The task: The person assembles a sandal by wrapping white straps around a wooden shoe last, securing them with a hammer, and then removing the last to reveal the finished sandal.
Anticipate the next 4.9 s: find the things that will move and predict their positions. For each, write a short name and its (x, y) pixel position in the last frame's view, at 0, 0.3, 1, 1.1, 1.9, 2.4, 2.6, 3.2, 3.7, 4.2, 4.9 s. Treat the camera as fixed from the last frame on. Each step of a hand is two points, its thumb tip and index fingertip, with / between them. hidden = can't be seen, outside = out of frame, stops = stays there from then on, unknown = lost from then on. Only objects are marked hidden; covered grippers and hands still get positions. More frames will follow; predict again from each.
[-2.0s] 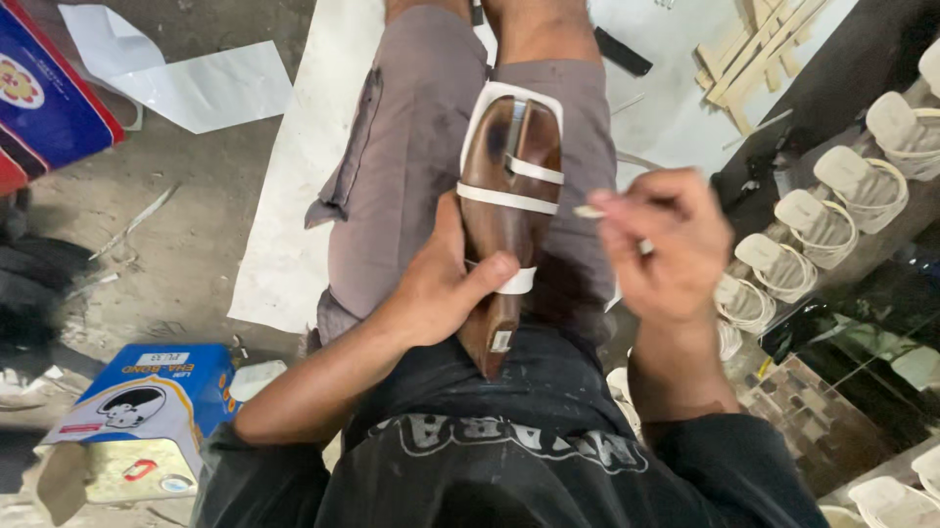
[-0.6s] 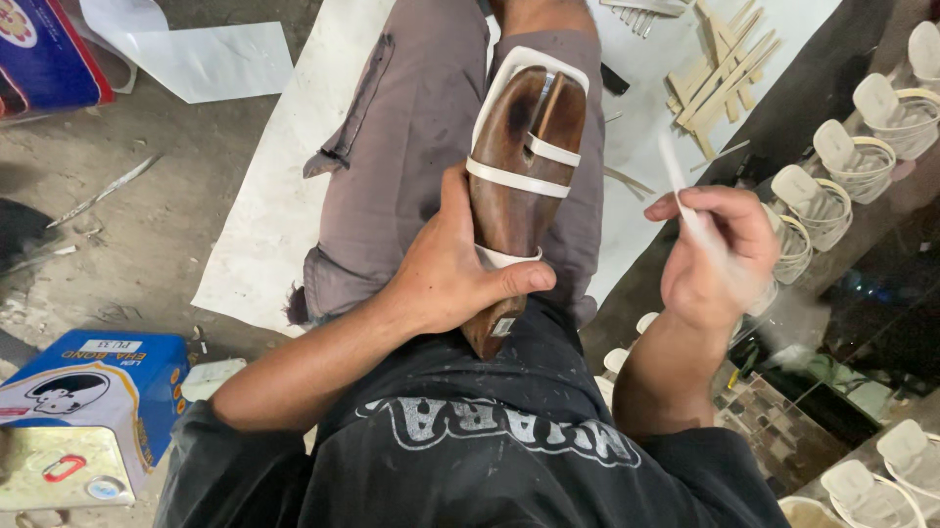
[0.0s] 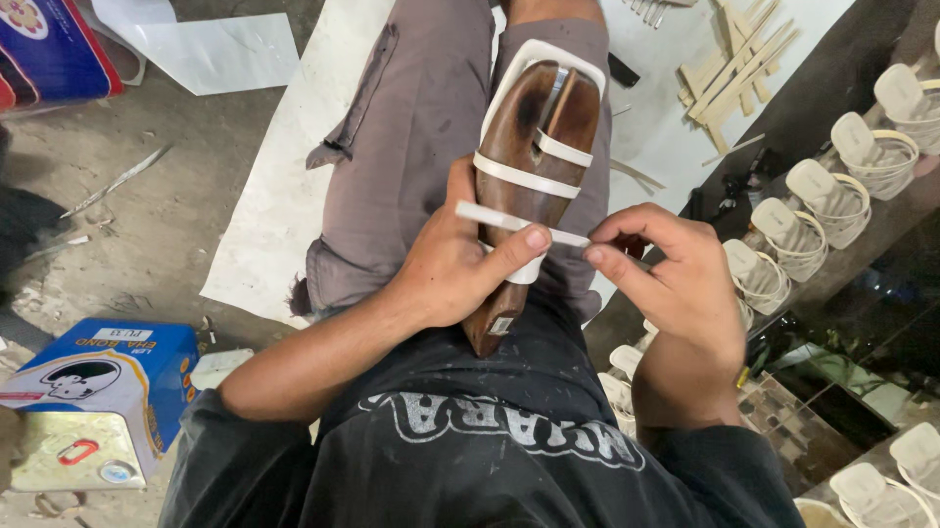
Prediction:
brown wooden shoe last: (529, 201) (544, 204) (501, 197) (503, 200) (578, 207) (594, 239) (597, 235) (521, 162) (453, 96) (429, 69) (427, 51)
white strappy sandal: (529, 177) (544, 190) (520, 184) (522, 187) (578, 182) (582, 203) (586, 207) (594, 150) (567, 99) (540, 93) (538, 78)
narrow white strap: (521, 226) (481, 224) (494, 217) (496, 221) (525, 222) (592, 241) (596, 249) (579, 119) (560, 82) (549, 71) (548, 51)
wooden-handled hammer: hidden hidden hidden hidden hidden hidden hidden hidden hidden (707, 142) (684, 271)
left hand: (543, 235)/(496, 164) (544, 239)/(508, 170) (452, 185)/(504, 161) (452, 188)/(503, 165) (560, 219)/(543, 163) (548, 211)/(552, 218) (553, 222)/(553, 224) (571, 191)/(551, 137) (500, 117)/(470, 82) (482, 62)/(449, 50) (472, 54)/(443, 38)
right hand: (585, 254)/(595, 237) (566, 252)/(577, 233) (567, 232)/(566, 221) (567, 234)/(566, 221) (692, 136)/(629, 105) (738, 108)/(653, 133) (753, 132)/(663, 144) (739, 109)/(706, 103) (537, 167)/(548, 173) (687, 163)/(669, 161) (623, 229)/(604, 211)

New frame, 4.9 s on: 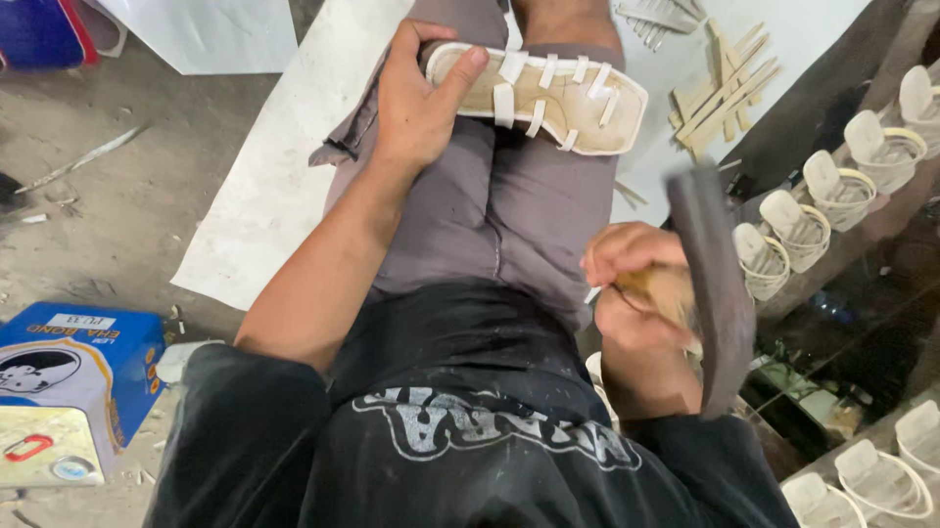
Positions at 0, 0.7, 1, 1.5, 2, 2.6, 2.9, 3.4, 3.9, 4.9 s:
brown wooden shoe last: (429, 56) (430, 72) hidden hidden hidden hidden hidden hidden hidden (426, 111)
white strappy sandal: (536, 97) (532, 109) (528, 116) (530, 111) (525, 110) (533, 108) (525, 99) (538, 108) (540, 106) (551, 135)
narrow white strap: (548, 72) (540, 87) (532, 140) (534, 137) (536, 135) (540, 84) (535, 126) (546, 84) (547, 84) hidden
wooden-handled hammer: (679, 290) (676, 262) (576, 144) (574, 137) (561, 127) (676, 330) (565, 167) (622, 281) (576, 155) (724, 241)
left hand: (475, 65)/(445, 46) (477, 71)/(447, 61) (481, 73)/(449, 63) (481, 75)/(452, 64) (478, 74)/(452, 64) (471, 64)/(447, 53) (474, 62)/(448, 52) (475, 61)/(450, 54) (502, 114)/(528, 42) (543, 172)/(546, 78)
right hand: (623, 244)/(599, 228) (670, 288)/(615, 235) (586, 152)/(553, 173) (588, 167)/(557, 178) (576, 165)/(544, 177) (619, 301)/(581, 246) (573, 188)/(540, 201) (561, 279)/(553, 234) (578, 194)/(557, 200) (686, 256)/(646, 227)

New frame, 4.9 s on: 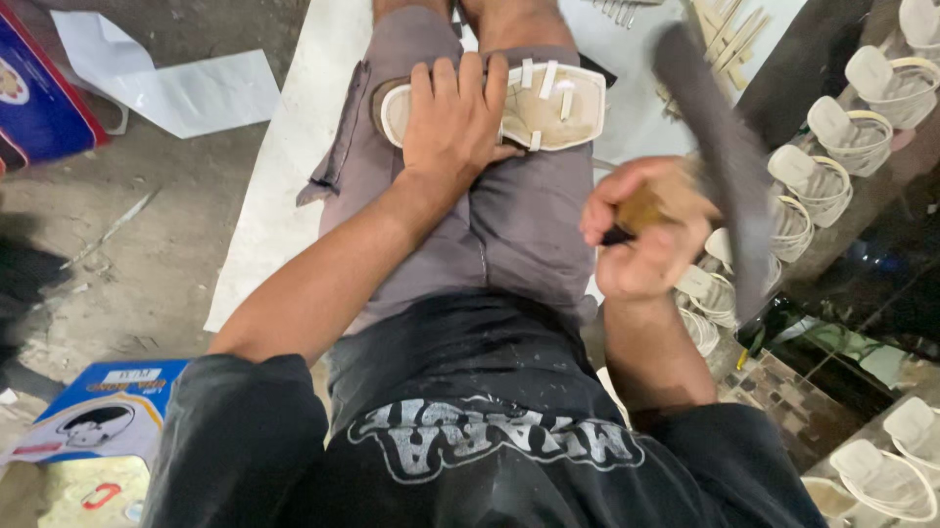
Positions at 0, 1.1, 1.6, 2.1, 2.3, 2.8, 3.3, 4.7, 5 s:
brown wooden shoe last: (378, 109) (376, 105) (372, 74) (368, 84) (379, 77) (409, 59) (439, 40) hidden hidden
white strappy sandal: (511, 107) (510, 113) (505, 95) (502, 105) (490, 101) (465, 74) (486, 83) (468, 72) (466, 74)
narrow white strap: hidden hidden hidden hidden hidden (446, 46) (482, 68) (473, 48) (473, 46)
wooden-handled hammer: (690, 198) (579, 112) (653, 246) (558, 170) (631, 185) (581, 205) hidden hidden hidden
flat black strip: (598, 72) (598, 72) (598, 72) (598, 72) (598, 72) (598, 72) (577, 70) (453, 73) (454, 72)
left hand: (513, 147)/(492, 49) (500, 147)/(494, 52) (503, 150)/(488, 40) (504, 151)/(494, 44) (483, 162)/(474, 40) (358, 60)/(344, 32) (401, 23)/(377, 14) (391, 42)/(377, 26) (397, 41)/(382, 26)
right hand: (648, 222)/(611, 193) (619, 139)/(577, 156) (625, 254)/(607, 234) (556, 189)/(544, 217) (627, 205)/(600, 215) (567, 195)/(575, 199) (555, 89)/(560, 77) (539, 87)/(540, 81) (541, 78)/(543, 71)

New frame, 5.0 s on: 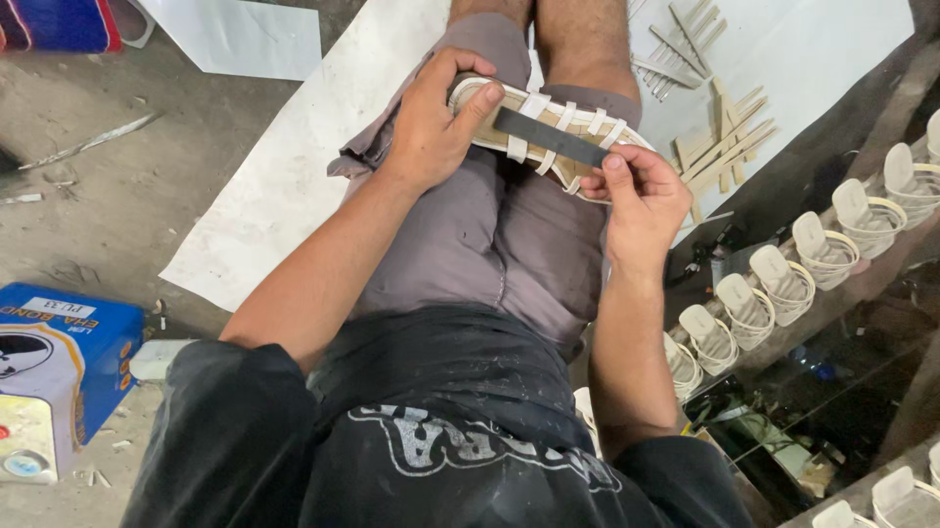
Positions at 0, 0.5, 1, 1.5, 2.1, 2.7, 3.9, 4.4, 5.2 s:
brown wooden shoe last: hidden hidden (502, 88) (512, 81) hidden hidden (480, 108) (491, 104) (511, 97)
white strappy sandal: (546, 136) (547, 144) (558, 128) (581, 130) (574, 136) (578, 128) (588, 151) (598, 148) (503, 65)
narrow white strap: (566, 116) (565, 121) (562, 111) (594, 107) (585, 112) (589, 103) hidden hidden (510, 89)
wooden-handled hammer: hidden hidden (570, 237) (667, 215) (578, 168) (728, 301) (755, 326) (694, 214) hidden
flat black strip: (549, 138) (565, 148) (578, 123) (586, 131) (593, 140) (578, 130) (605, 157) (614, 156) hidden
left hand: (497, 91)/(482, 72) (506, 122)/(478, 79) (521, 115)/(481, 68) (540, 98)/(510, 70) (535, 95)/(502, 78) (533, 92)/(500, 73) (572, 190)/(586, 108) (587, 200)/(606, 105) (427, 49)/(549, 50)
right hand: (613, 158)/(614, 152) (644, 180)/(649, 171) (546, 232)/(550, 230) (646, 221)/(657, 209) (574, 193)/(560, 205) (670, 275)/(638, 239) (740, 313)/(680, 271) (684, 220)/(657, 232) (530, 237)/(584, 160)

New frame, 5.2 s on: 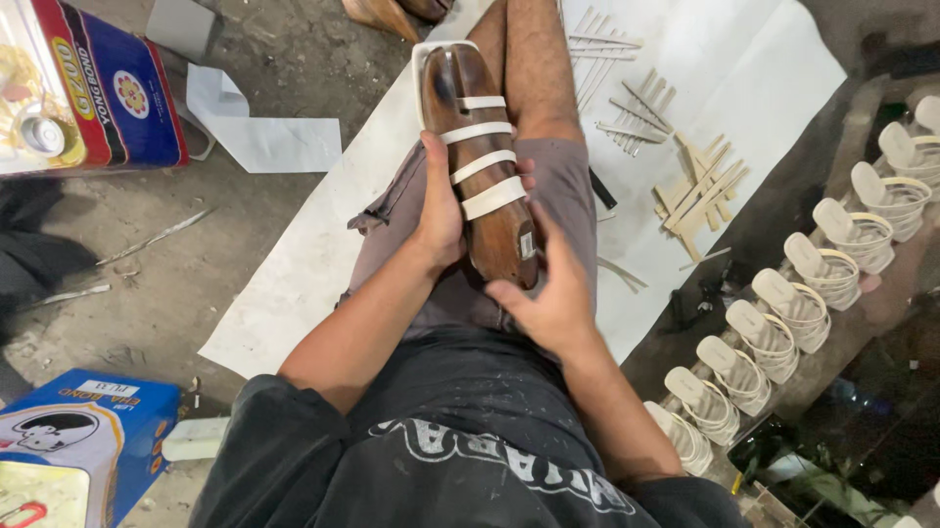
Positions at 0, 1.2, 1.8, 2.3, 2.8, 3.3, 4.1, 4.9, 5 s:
brown wooden shoe last: (480, 164) (521, 303) (609, 354) (609, 354) (609, 354) (609, 354) (578, 263) (577, 308) (579, 320)
white strappy sandal: (476, 147) (615, 196) outside outside hidden hidden hidden hidden hidden
narrow white strap: (483, 163) (594, 233) outside hidden hidden hidden hidden hidden hidden
white sole with toe strap: hidden hidden hidden hidden hidden outside (485, 155) (586, 208) (587, 222)
left hand: (417, 137)/(512, 136) (541, 186)/(578, 189) (499, 178)/(496, 167) unknown
right hand: (509, 277)/(548, 214) (553, 308)/(544, 289) (909, 491)/(930, 464) outside outside outside (590, 306)/(604, 266) (652, 245)/(657, 221) (643, 244)/(644, 224)

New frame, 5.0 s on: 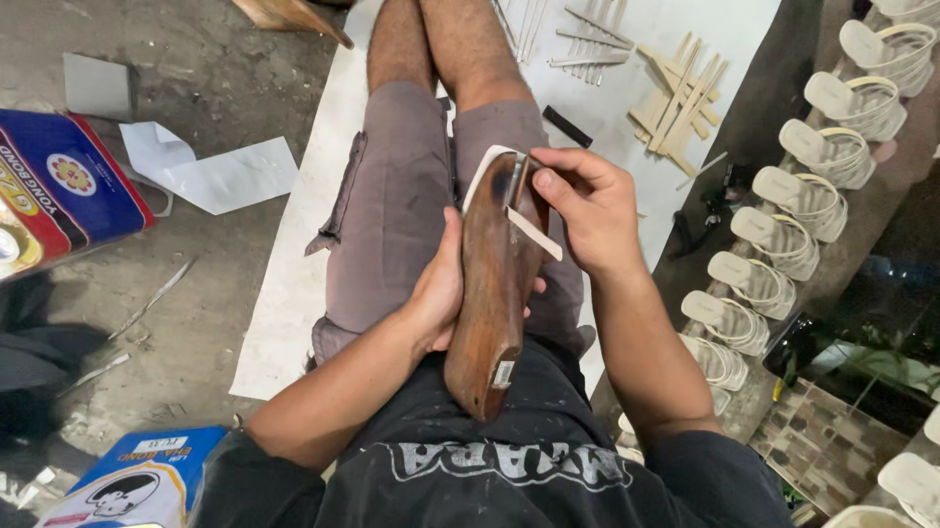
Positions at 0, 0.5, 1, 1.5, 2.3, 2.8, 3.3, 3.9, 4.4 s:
brown wooden shoe last: (499, 279) (501, 258) (384, 156) (374, 160) (435, 148) (490, 167) (491, 178) (470, 201) (469, 208)
white sole with toe strap: (479, 173) (477, 177) (420, 138) (414, 142) (456, 81) (452, 112) (453, 121) (517, 181) (514, 185)
wide white strap: hidden hidden (622, 189) (599, 210) (643, 135) (460, 208) (432, 224) (458, 236) (460, 245)
left hand: (444, 209)/(529, 240) (499, 320)/(480, 248) (364, 169)/(374, 154) (361, 142)/(371, 157) (435, 171)/(421, 166) (490, 201)/(467, 178) (490, 216)/(467, 189) (412, 209)/(465, 210) (407, 216)/(462, 214)
right hand: (543, 177)/(541, 154) (542, 172)/(540, 150) (642, 188)/(637, 185) (587, 221)/(588, 211) (642, 167)/(646, 158) (521, 202)/(517, 181) (522, 220)/(525, 214) (531, 238)/(529, 234) (530, 243)/(527, 239)

